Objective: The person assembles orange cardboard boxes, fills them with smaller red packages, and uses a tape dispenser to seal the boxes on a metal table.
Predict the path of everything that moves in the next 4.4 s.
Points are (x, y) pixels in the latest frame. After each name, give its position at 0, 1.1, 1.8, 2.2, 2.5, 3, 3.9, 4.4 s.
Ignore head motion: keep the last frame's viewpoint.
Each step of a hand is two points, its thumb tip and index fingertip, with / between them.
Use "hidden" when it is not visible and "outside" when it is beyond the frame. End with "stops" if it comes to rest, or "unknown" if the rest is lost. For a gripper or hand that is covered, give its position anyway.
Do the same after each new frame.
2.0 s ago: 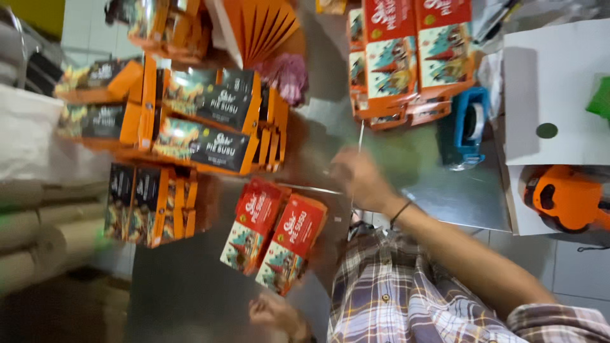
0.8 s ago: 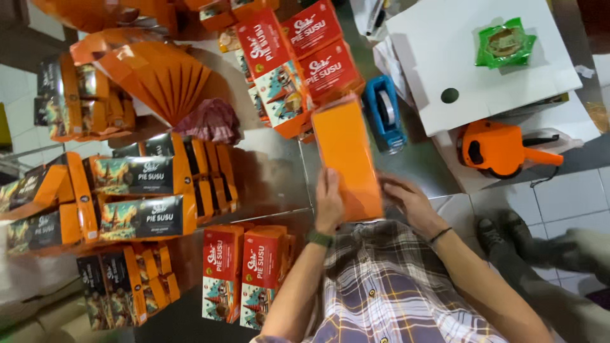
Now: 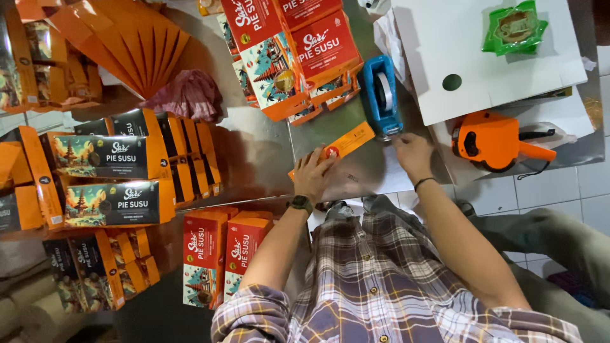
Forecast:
red and orange Pie Susu box: (333, 152) (330, 151) (339, 166) (329, 164) (329, 163) (330, 166) (321, 159) (345, 164)
left hand: (334, 164)/(335, 156) (327, 167)/(320, 168) (342, 175)/(339, 158) (334, 175)/(332, 165) (335, 174)/(334, 163) (337, 178)/(331, 163) (301, 169)/(282, 157) (355, 183)/(345, 150)
right hand: (393, 139)/(394, 139) (335, 156)/(342, 161) (365, 165)/(358, 161) (386, 112)/(388, 130) (395, 134)/(389, 143) (364, 172)/(370, 138) (368, 162)/(376, 156) (349, 180)/(345, 173)

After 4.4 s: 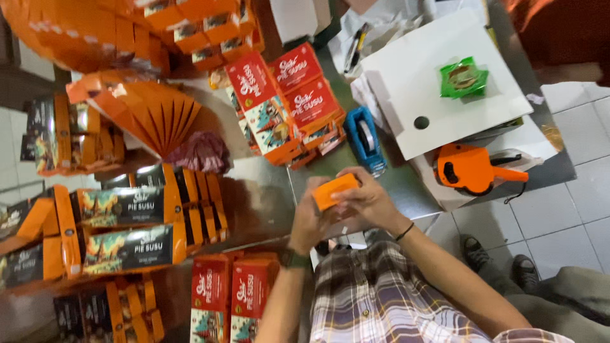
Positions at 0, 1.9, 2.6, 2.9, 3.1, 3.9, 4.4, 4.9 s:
red and orange Pie Susu box: (335, 192) (324, 210) (226, 326) (217, 329) stops
red and orange Pie Susu box: (263, 107) (263, 107) (263, 107) (264, 104) (267, 109) (318, 198) (324, 193) (326, 193)
left hand: (344, 205)/(333, 179) (338, 257)/(337, 248) outside (224, 315)/(182, 331) (218, 313)/(183, 331) (323, 206)/(317, 198) (329, 201)/(329, 192) (324, 206)/(323, 203)
right hand: (340, 205)/(335, 199) (338, 199)/(329, 204) (238, 194)/(229, 189) (248, 151)/(259, 105) (267, 156)/(281, 110) (379, 157)/(384, 156) (378, 172)/(379, 176) (329, 204)/(333, 200)

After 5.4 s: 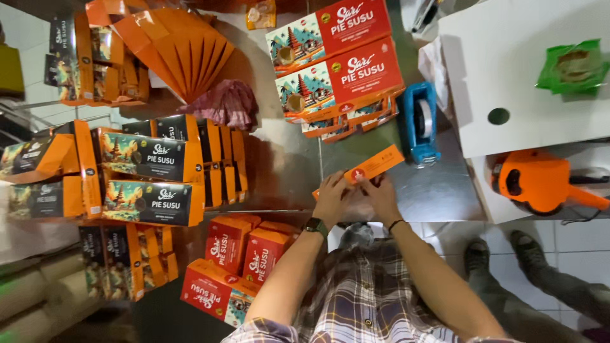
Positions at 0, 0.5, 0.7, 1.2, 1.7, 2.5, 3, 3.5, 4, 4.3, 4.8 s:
red and orange Pie Susu box: (358, 173) (366, 177) (381, 193) (366, 180) (363, 182) (365, 179) (385, 177) (371, 180) (370, 178) (375, 183) (370, 177)
left hand: (354, 190)/(349, 188) (348, 194)/(334, 187) (358, 209)/(338, 177) (370, 192)/(372, 182) (368, 193)/(367, 182) (371, 191)/(367, 180) (341, 191)/(324, 181) (368, 194)/(368, 187) (368, 193)/(367, 182) (371, 205)/(373, 197) (370, 206)/(368, 202)
right hand: (350, 174)/(361, 174) (371, 183)/(384, 169) (399, 181)/(411, 160) (426, 146)/(427, 146) (432, 174)/(434, 172) (380, 179)/(391, 162) (391, 186)/(396, 171) (428, 144)/(435, 145) (429, 172)/(434, 165) (397, 202)/(409, 167) (378, 184)/(381, 169)

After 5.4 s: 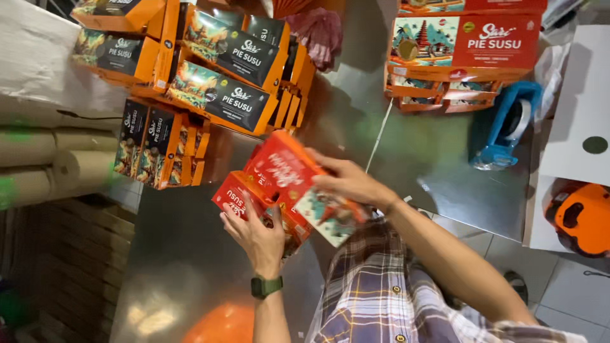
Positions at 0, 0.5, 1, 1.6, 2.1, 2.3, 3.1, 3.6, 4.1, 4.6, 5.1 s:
red and orange Pie Susu box: (250, 208) (253, 213) (257, 218) stops
red and orange Pie Susu box: (305, 188) (277, 183) (289, 183) stops
red and orange Pie Susu box: (459, 43) (459, 43) (462, 47) (439, 182) (430, 164) (433, 160) (429, 160) (438, 165) (462, 156) (454, 146) (454, 157)
left hand: (279, 206)/(246, 191) (275, 205)/(247, 196) (300, 172)/(287, 160) (437, 191)/(461, 179) (439, 174)/(439, 164) (422, 171)/(443, 159) (419, 168)/(416, 169) (408, 168)/(398, 154) (467, 165)/(477, 156) (459, 158)/(465, 142) (467, 167)/(473, 152)
right hand: (314, 189)/(307, 160) (290, 193)/(287, 163) (446, 83)/(485, 19) (479, 179)/(473, 167) (508, 150)/(504, 155) (501, 166)/(495, 169) (427, 159)/(430, 167) (472, 163)/(498, 153) (508, 153)/(525, 153) (500, 165)/(497, 167) (476, 162)/(495, 151)

